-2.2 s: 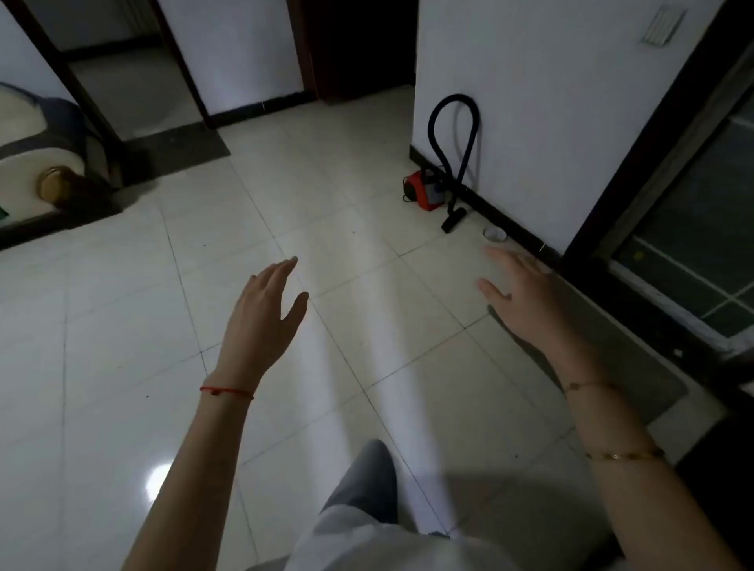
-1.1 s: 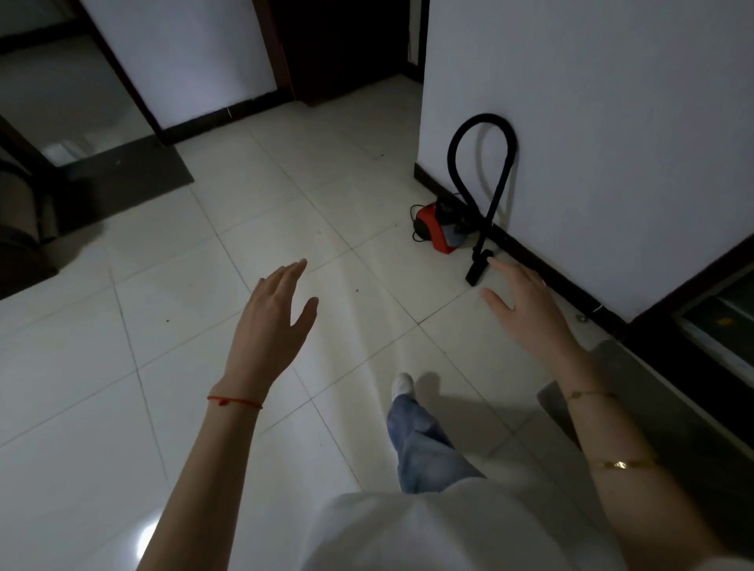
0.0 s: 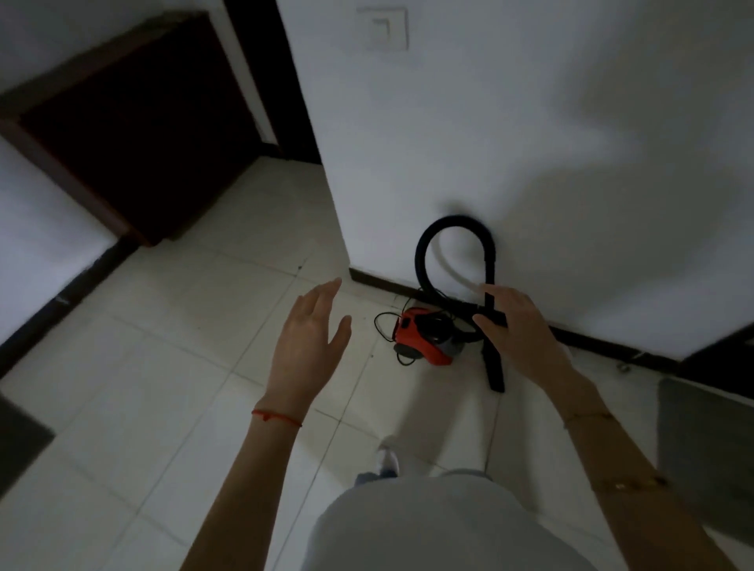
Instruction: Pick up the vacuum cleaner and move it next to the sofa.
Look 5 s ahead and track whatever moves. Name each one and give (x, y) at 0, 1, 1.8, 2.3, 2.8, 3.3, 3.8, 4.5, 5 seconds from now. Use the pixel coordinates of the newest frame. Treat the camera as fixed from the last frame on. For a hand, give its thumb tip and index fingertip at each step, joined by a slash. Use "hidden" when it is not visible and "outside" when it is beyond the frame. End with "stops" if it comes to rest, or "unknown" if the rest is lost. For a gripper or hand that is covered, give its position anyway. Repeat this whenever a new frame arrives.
red and black vacuum cleaner body: (426, 337) (426, 337) (426, 337) (426, 337) (426, 337) (427, 338) (425, 336) (420, 295) (435, 289)
black vacuum hose with tube and floor nozzle: (489, 277) (489, 277) (489, 277) (488, 287) (479, 283) (481, 283) (481, 282) (523, 210) (593, 215)
left hand: (347, 317)/(337, 280) (400, 276)/(397, 256) (429, 311)/(429, 301) (437, 313)/(438, 310) (427, 303)/(427, 304) (438, 327)/(435, 314) (436, 320)/(435, 316) (439, 264)/(440, 260) (464, 258)/(464, 255)
right hand: (477, 318)/(482, 287) (465, 290)/(488, 271) (457, 310)/(488, 295) (470, 305)/(491, 292) (471, 301)/(482, 296) (472, 302)/(482, 298) (473, 299)/(482, 292) (504, 234)/(523, 223) (553, 248)/(581, 234)

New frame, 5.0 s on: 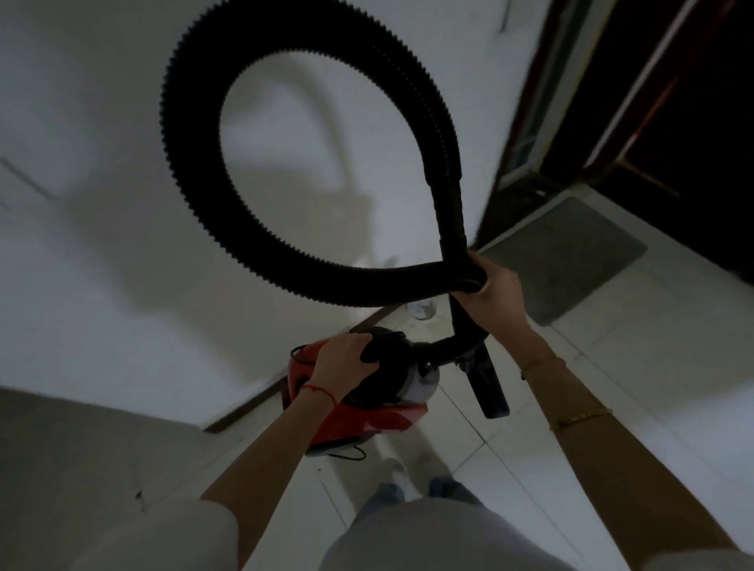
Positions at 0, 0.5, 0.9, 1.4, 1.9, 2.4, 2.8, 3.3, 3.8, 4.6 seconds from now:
red and black vacuum cleaner body: (359, 389) (444, 414) (576, 506) outside outside hidden hidden hidden hidden hidden
black vacuum hose with tube and floor nozzle: (451, 235) (685, 359) outside hidden hidden hidden hidden hidden hidden hidden
left hand: (377, 352)/(369, 347) (492, 410)/(484, 400) (675, 553)/(670, 539) outside unknown
right hand: (450, 285)/(455, 255) (639, 407)/(669, 376) outside unknown

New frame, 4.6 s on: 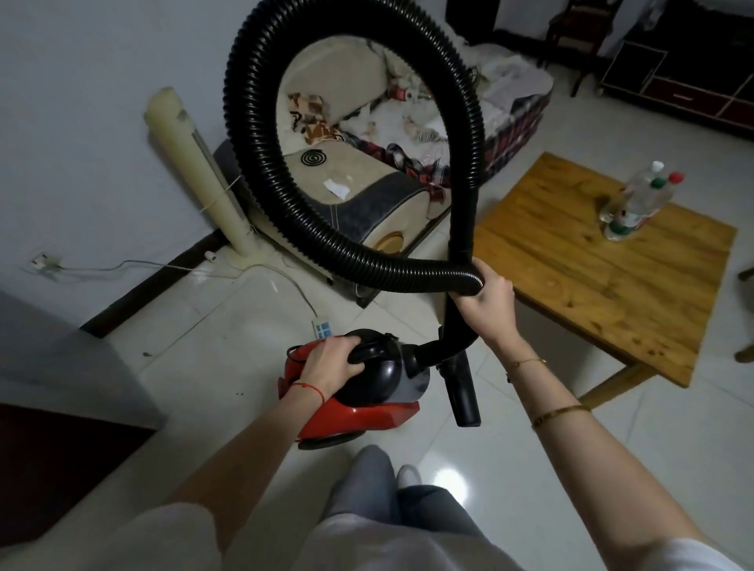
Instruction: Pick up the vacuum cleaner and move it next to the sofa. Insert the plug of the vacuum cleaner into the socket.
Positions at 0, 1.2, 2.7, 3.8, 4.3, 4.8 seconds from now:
red and black vacuum cleaner body: (356, 387) (375, 340) (366, 332) stops
black vacuum hose with tube and floor nozzle: (462, 238) (422, 275) (408, 269) (391, 290) stops
left hand: (362, 361)/(361, 350) (383, 326)/(382, 321) (359, 308)/(360, 311) (317, 341)/(317, 341) (327, 346)/(328, 347) (332, 353)/(334, 357)
right hand: (451, 284)/(456, 260) (418, 292)/(421, 284) (392, 287)/(399, 273) (341, 312)/(336, 314) (333, 314)/(330, 317) (329, 316)/(324, 320)

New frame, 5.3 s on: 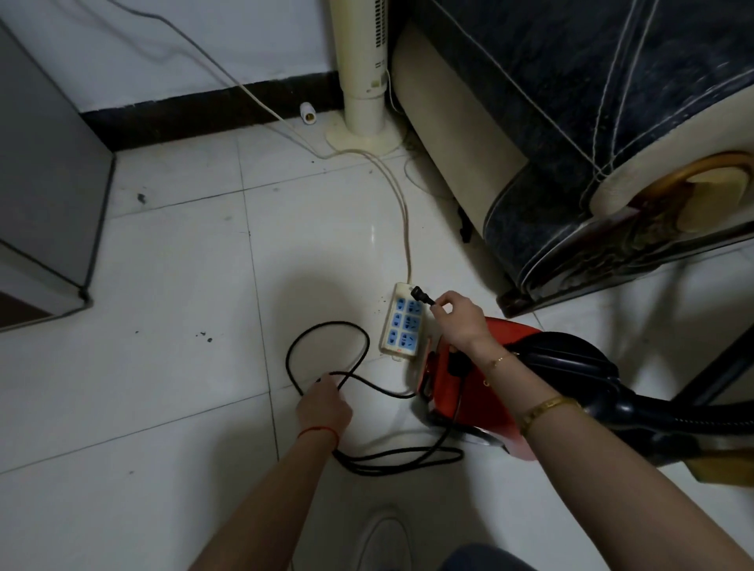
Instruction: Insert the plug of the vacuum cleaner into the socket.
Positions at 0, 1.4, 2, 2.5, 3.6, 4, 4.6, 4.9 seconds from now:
black power plug with cord: (419, 294) (405, 334) (403, 336) (405, 332) (403, 338) (404, 336) (401, 339) (405, 342)
left hand: (339, 394)/(332, 387) (369, 358)/(386, 332) (368, 362)/(388, 334) (370, 361)/(387, 330) (369, 361)/(384, 327) (370, 361)/(384, 329) (369, 362)/(385, 329) (374, 358)/(386, 325)
right hand: (435, 304)/(433, 309) (417, 319)/(412, 318) (409, 323)/(410, 318) (411, 319)/(411, 318) (407, 322)/(406, 323) (406, 323)/(410, 319) (404, 326)/(405, 324) (390, 321)/(406, 312)

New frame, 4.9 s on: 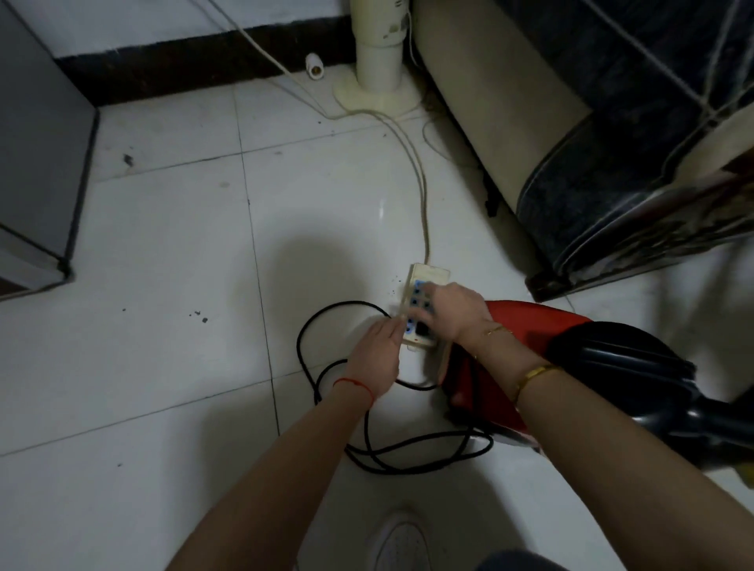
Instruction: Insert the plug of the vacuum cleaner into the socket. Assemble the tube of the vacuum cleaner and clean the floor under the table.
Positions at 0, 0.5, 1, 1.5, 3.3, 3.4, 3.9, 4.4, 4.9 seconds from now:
left hand: (392, 345)/(405, 309) (513, 391)/(511, 351) (496, 392)/(503, 356) (510, 380)/(513, 351) outside outside outside unknown
right hand: (412, 305)/(429, 294) (612, 362)/(619, 336) (613, 366)/(609, 343) (621, 363)/(623, 327) outside outside outside outside unknown

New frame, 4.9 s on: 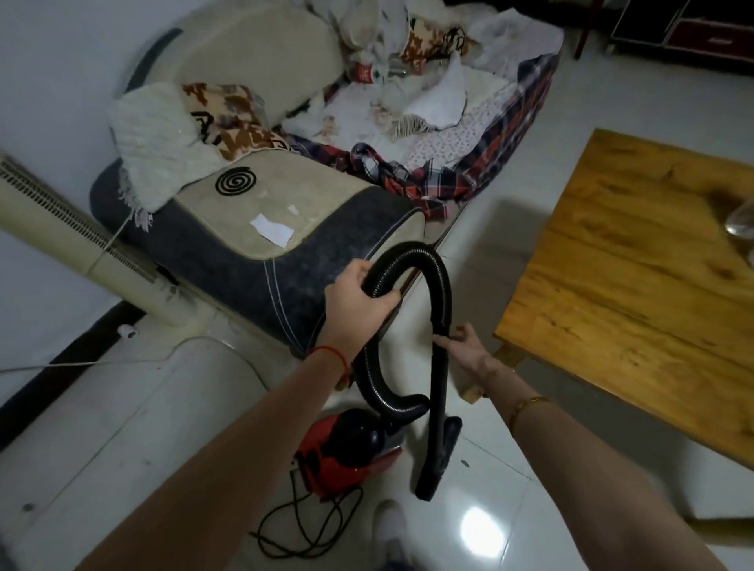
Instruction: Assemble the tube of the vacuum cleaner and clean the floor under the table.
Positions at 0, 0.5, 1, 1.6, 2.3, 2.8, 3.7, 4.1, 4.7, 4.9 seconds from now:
black vacuum hose with tube and floor nozzle: (441, 330) (430, 307) (398, 352) (400, 447) outside outside (561, 563) (560, 520) (539, 529) (546, 500)
left hand: (398, 292)/(384, 275) (381, 317)/(373, 290) (363, 364)/(349, 338) (385, 493)/(363, 464) outside outside outside (569, 559)/(554, 545) (547, 565)/(532, 555) (552, 530)/(540, 521)
right hand: (434, 337)/(450, 333) (413, 290)/(419, 269) (415, 343)/(408, 333) (409, 462)/(404, 439) outside outside (561, 555)/(558, 545) (554, 514)/(553, 499) (536, 519)/(538, 509) (543, 490)/(543, 483)

